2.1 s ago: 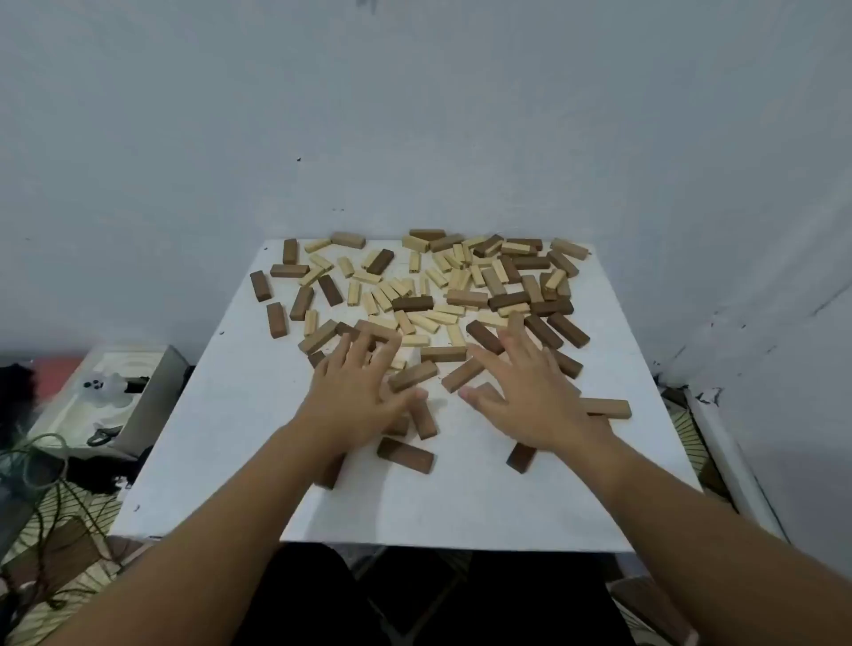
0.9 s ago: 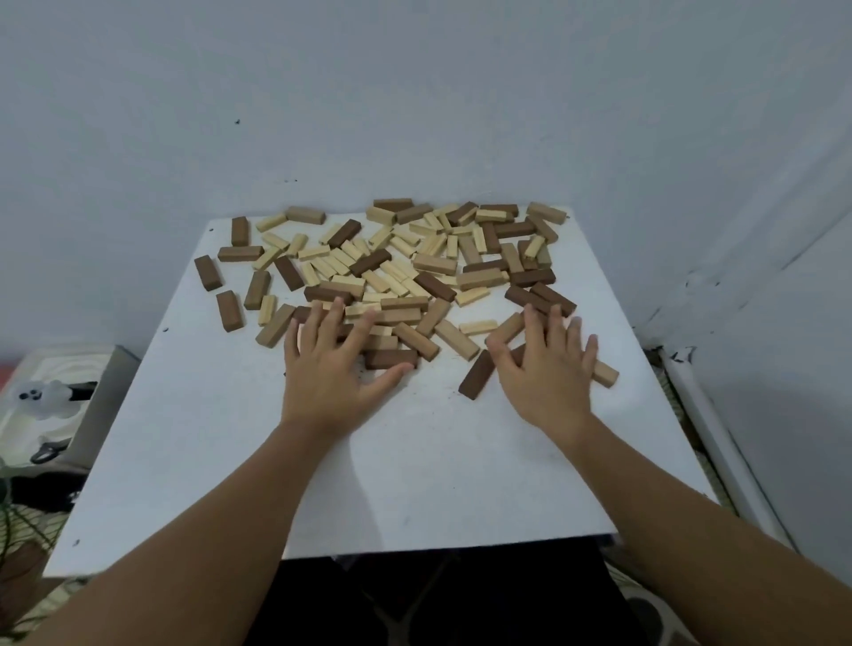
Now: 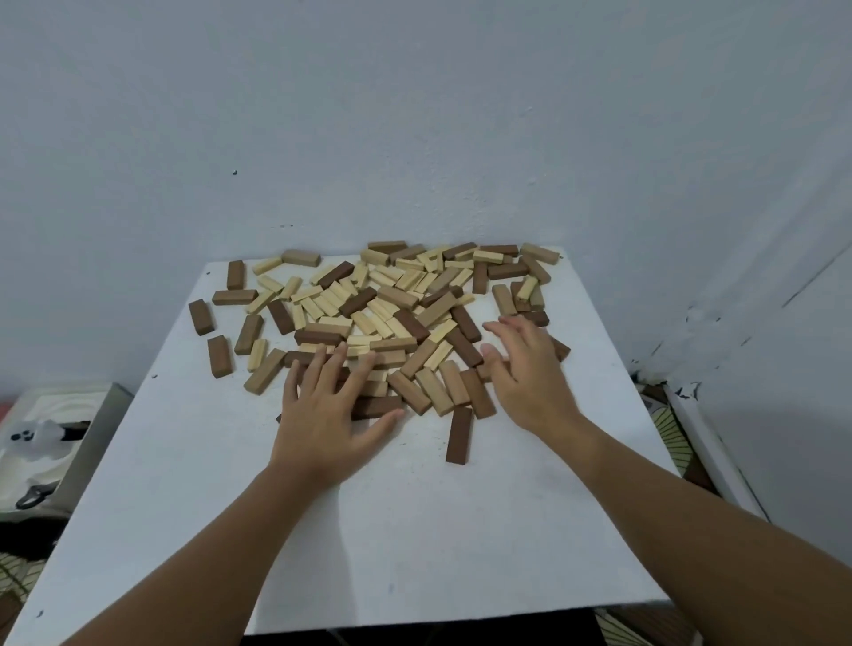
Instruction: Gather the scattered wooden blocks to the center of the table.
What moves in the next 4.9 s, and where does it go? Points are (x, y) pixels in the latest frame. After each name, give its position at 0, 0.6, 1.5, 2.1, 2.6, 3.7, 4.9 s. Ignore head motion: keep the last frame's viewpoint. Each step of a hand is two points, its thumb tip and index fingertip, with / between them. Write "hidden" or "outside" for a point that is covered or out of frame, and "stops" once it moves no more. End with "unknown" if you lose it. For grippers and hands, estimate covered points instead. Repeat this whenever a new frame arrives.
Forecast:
pile of light and dark wooden blocks: (397, 320) (391, 321) (390, 322) (383, 326) (391, 327) (389, 321) (379, 311)
left hand: (396, 407)/(372, 349) (396, 401)/(372, 345) (395, 403)/(365, 345) (305, 351)/(277, 319) (284, 288)/(275, 292) (378, 438)/(349, 369) (350, 410)/(322, 358)
right hand: (490, 343)/(489, 326) (501, 271)/(525, 251) (491, 332)/(513, 310) (441, 363)/(465, 326) (441, 365)/(465, 330) (419, 378)/(436, 326) (396, 412)/(409, 369)

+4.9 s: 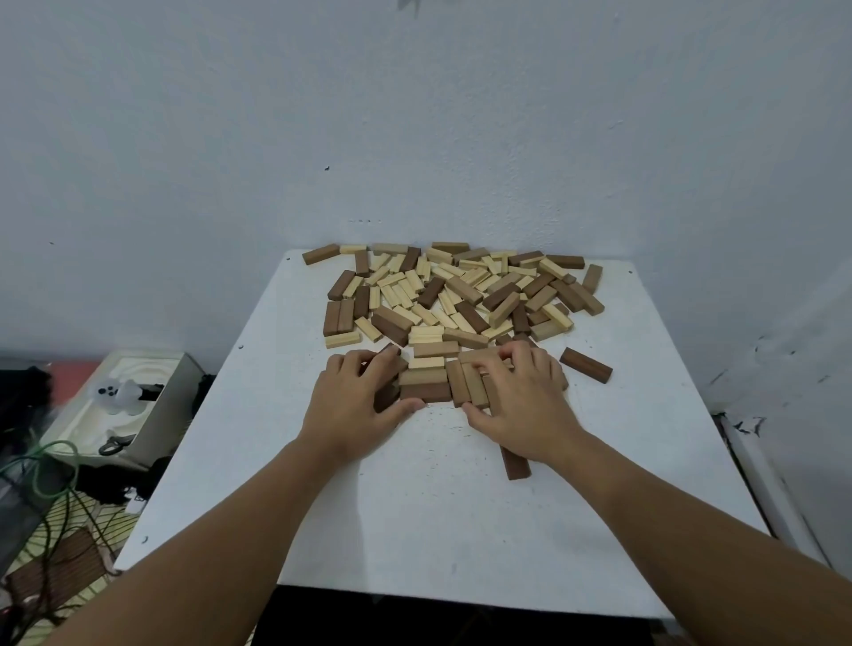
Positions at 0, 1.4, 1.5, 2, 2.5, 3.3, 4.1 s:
pile of light and dark wooden blocks: (453, 306) (455, 295) (456, 297) (463, 298) (459, 293) (460, 285) (455, 278)
left hand: (420, 397)/(396, 346) (375, 279)/(349, 271) (382, 261)/(344, 253) (342, 259)/(335, 251) (345, 272)/(330, 256) (396, 382)/(386, 354) (399, 330)/(395, 308)
right hand: (464, 404)/(477, 365) (407, 296)/(419, 272) (404, 279)/(421, 252) (390, 302)/(396, 268) (389, 299)/(401, 270) (419, 365)/(419, 341) (434, 311)/(433, 298)

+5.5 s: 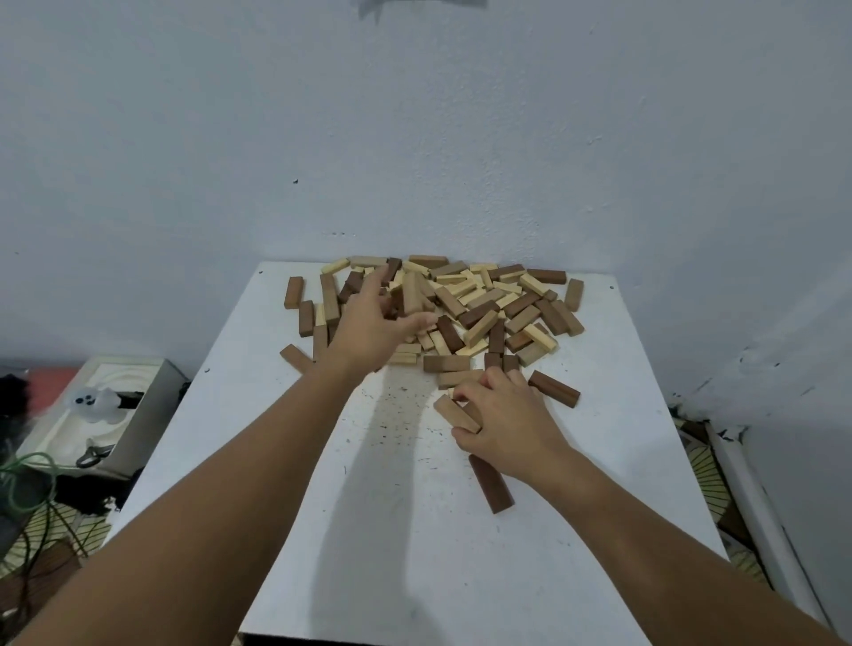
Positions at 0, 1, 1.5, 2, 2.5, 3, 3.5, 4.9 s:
dark brown wooden block: (491, 484) (489, 482) (434, 295) hidden hidden hidden hidden hidden
left hand: (439, 316)/(393, 266) (479, 478)/(498, 450) (436, 317)/(420, 301) (466, 402)/(455, 355) (443, 307)/(412, 260) (529, 388)/(482, 358) (483, 375)/(472, 338) (426, 370)/(417, 350)
right hand: (455, 422)/(454, 389) (497, 414)/(517, 355) (512, 409)/(507, 386) (478, 291)/(496, 256) (501, 376)/(518, 341) (537, 385)/(519, 346) (539, 362)/(535, 342) (540, 340)/(538, 313)

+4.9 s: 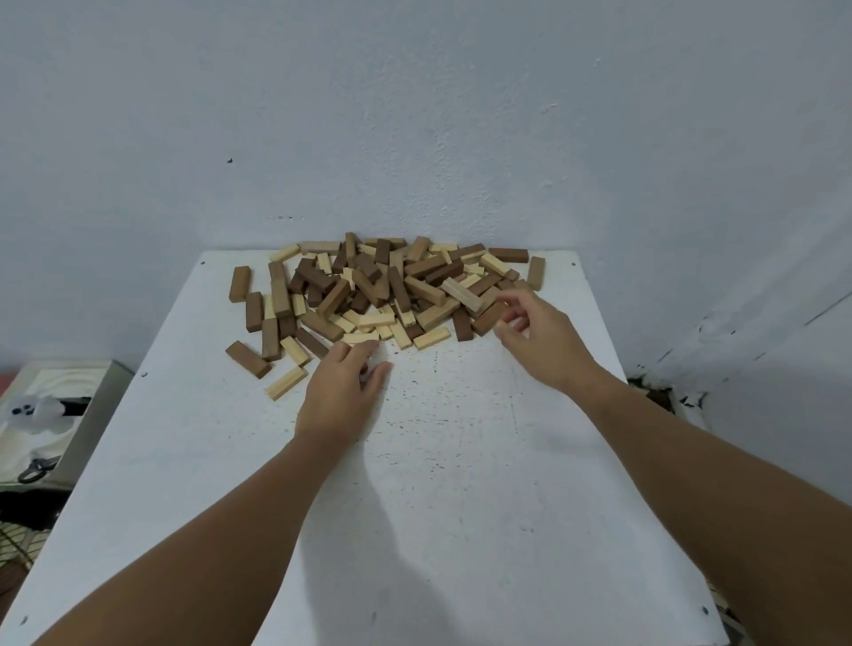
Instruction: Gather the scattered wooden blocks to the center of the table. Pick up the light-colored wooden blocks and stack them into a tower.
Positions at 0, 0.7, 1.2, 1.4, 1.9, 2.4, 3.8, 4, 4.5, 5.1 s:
small light wooden block: hidden hidden (369, 360) (370, 363) (373, 371) (369, 402) (344, 459) stops
small light wooden block: hidden (401, 336) (387, 367) (388, 369) (389, 374) (382, 403) (357, 459) stops
small light wooden block: hidden hidden (402, 343) (399, 352) (401, 368) (395, 400) (371, 459) stops
left hand: (384, 361)/(375, 340) (376, 368)/(362, 340) (382, 378)/(377, 356) (386, 381)/(352, 348) (380, 386)/(376, 368) (377, 424)/(372, 407) (349, 496)/(349, 436) (351, 495)/(352, 436) (354, 496)/(356, 443) (354, 496)/(354, 429)
right hand: (500, 323)/(497, 295) (423, 360)/(414, 342) (418, 373)/(409, 352) (417, 376)/(407, 359) (407, 387)/(397, 358) (395, 417)/(392, 393) (361, 480)/(368, 430) stops

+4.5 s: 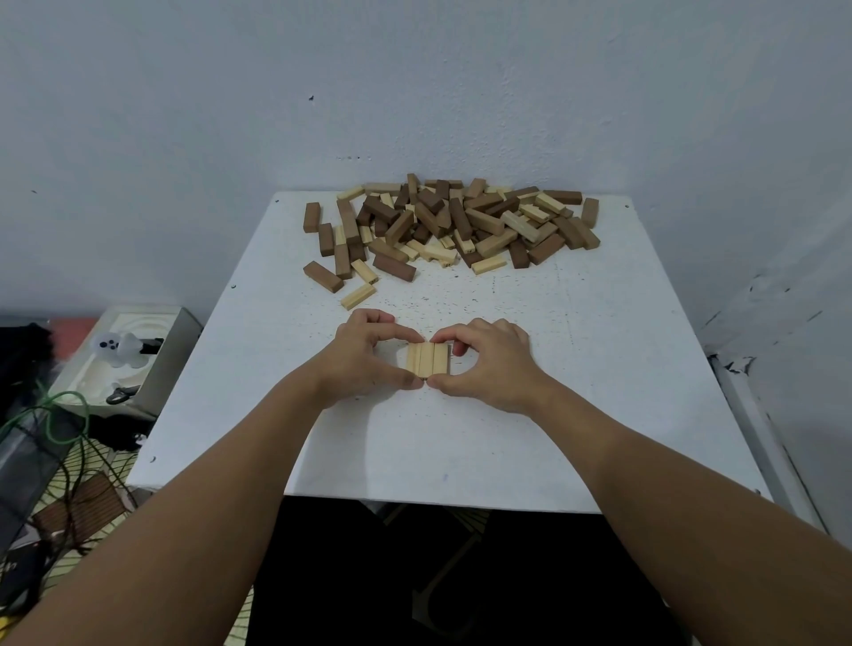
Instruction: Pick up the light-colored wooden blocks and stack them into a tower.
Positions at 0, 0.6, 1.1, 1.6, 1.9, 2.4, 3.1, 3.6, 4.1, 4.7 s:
small light wooden block: (363, 270) (363, 270) (363, 270) (363, 271) (371, 283) (366, 299) stops
left hand: (425, 384)/(425, 342) (425, 384)/(423, 331) (352, 318)/(350, 293) (347, 308)/(336, 322) (352, 309)/(348, 297) (358, 313)/(359, 288) (369, 344)/(363, 298) (419, 384)/(416, 338) stops
right hand: (428, 372)/(434, 333) (428, 375)/(435, 328) (447, 308)/(439, 295) (395, 294)/(364, 264) (386, 298)/(378, 288) (409, 290)/(405, 285) (430, 347)/(430, 320) (434, 384)/(433, 334) stops

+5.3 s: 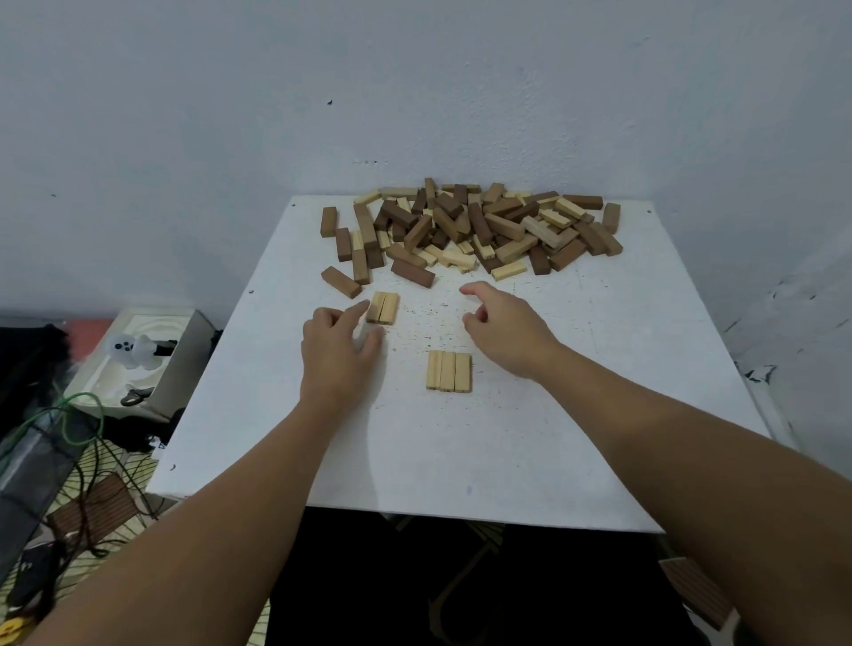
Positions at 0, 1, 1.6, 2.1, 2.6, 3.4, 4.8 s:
small light wooden block: (434, 370) (434, 370) (434, 370) (434, 370) (434, 370) (434, 370) (374, 364)
small light wooden block: (447, 372) (447, 372) (447, 372) (447, 372) (447, 372) (447, 372) (386, 364)
small light wooden block: (463, 373) (463, 373) (463, 373) (463, 373) (463, 373) (463, 373) (402, 363)
small light wooden block: (375, 308) (384, 310) (383, 311) (431, 313) (534, 338) hidden (533, 350)
small light wooden block: (389, 308) (395, 312) (394, 312) (443, 314) (546, 340) hidden (547, 352)
small light wooden block: (459, 260) (413, 315) (406, 313) (457, 314) (565, 342) hidden (563, 354)
left hand: (372, 325)/(364, 300) (382, 327)/(387, 312) (378, 325)/(386, 310) (432, 322)/(437, 315) (533, 342)/(533, 337) (435, 398)/(434, 338) (383, 385)/(387, 345)
right hand: (468, 311)/(463, 283) (413, 314)/(423, 307) (395, 341)/(402, 292) (442, 335)/(444, 300) (546, 361)/(545, 321) (460, 391)/(462, 338) (386, 378)/(391, 344)

